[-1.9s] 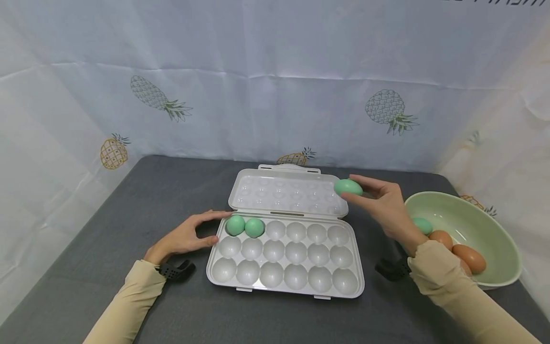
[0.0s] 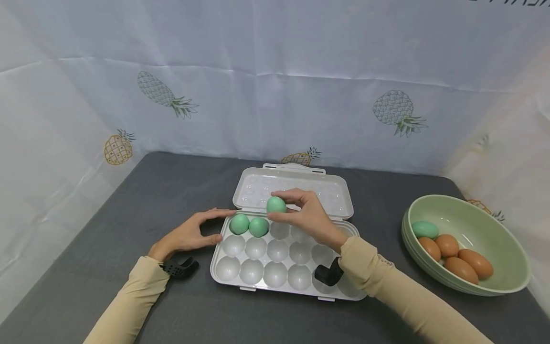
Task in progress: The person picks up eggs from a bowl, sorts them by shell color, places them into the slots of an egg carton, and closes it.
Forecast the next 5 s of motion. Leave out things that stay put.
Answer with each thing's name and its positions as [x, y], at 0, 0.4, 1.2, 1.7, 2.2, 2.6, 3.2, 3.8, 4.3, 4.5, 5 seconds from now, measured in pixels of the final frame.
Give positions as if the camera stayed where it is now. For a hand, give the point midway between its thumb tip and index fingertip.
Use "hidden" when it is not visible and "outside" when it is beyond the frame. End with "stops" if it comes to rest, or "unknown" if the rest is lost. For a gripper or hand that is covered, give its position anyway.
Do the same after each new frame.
green egg: [276, 205] [277, 220] [279, 229] stops
right hand: [269, 207] [271, 222] [273, 231] [273, 229] [277, 214] [295, 201] [339, 196] [395, 194] [436, 201] [436, 209] [431, 219]

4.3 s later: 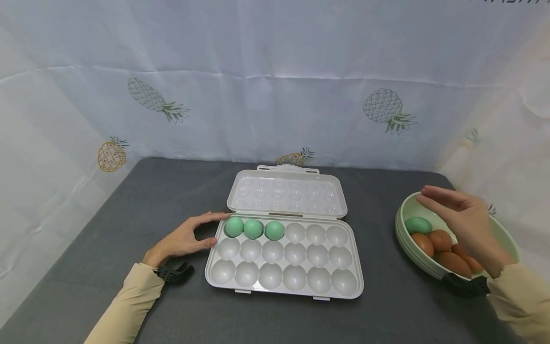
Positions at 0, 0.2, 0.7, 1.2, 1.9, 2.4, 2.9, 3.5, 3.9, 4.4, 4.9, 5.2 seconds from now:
green egg: [418, 226] [418, 226] [418, 226] [415, 223] [417, 226] [419, 216] [414, 207] [383, 199] [360, 197] [338, 198] [313, 201] [303, 204]
right hand: [426, 198] [428, 205] [423, 215] [412, 221] [409, 225] [416, 216] [413, 204] [379, 197] [354, 196] [332, 196] [306, 202] [296, 205]

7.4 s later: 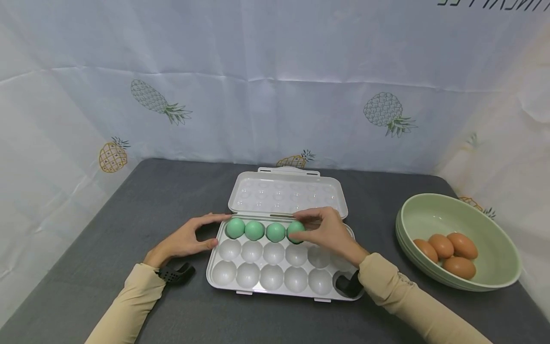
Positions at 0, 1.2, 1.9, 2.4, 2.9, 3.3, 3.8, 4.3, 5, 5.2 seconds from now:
brown egg: [425, 251] [425, 251] [425, 251] [425, 251] [425, 251] [427, 251] [430, 250] [421, 239] [421, 233] [421, 234]
right hand: [292, 228] [342, 198] [396, 195] [430, 205] [433, 231] [425, 242] [420, 247] [415, 240] [417, 235] [417, 235]

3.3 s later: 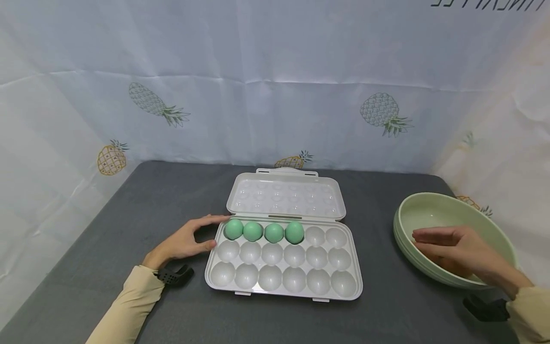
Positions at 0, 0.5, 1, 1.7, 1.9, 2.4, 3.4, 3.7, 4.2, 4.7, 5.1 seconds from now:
brown egg: [424, 249] [426, 248] [418, 238] [418, 232] [417, 234] [418, 221] [365, 204] [347, 202] [324, 201] [293, 210] [272, 214]
right hand: [422, 241] [418, 246] [413, 239] [414, 234] [414, 234] [421, 221] [365, 203] [345, 202] [321, 202] [288, 212] [265, 215]

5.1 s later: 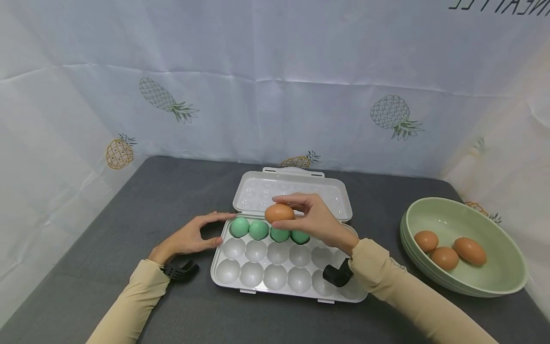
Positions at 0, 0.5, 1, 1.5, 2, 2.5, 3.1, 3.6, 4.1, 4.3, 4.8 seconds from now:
brown egg: [279, 214] [254, 219] [241, 232] [235, 246] stops
right hand: [272, 214] [248, 217] [231, 235] [226, 252] [224, 253] [229, 233] [273, 202] [326, 194] [352, 193] [369, 193] [410, 205]

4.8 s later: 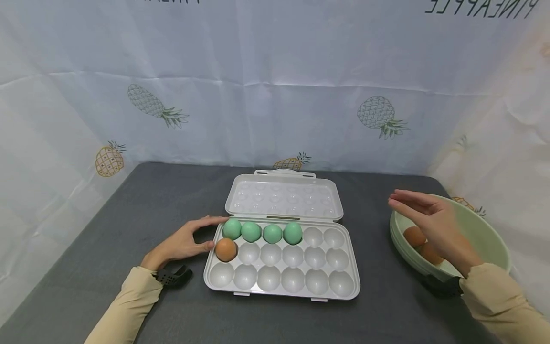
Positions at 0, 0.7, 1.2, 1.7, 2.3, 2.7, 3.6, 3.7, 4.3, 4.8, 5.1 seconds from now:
brown egg: [414, 236] [414, 236] [411, 234] [410, 235] [412, 226] [413, 220] [375, 210] [366, 210] [340, 211] [310, 215] [297, 217]
right hand: [397, 201] [417, 228] [408, 234] [407, 235] [409, 227] [411, 218] [370, 210] [361, 210] [333, 212] [303, 216] [290, 218]

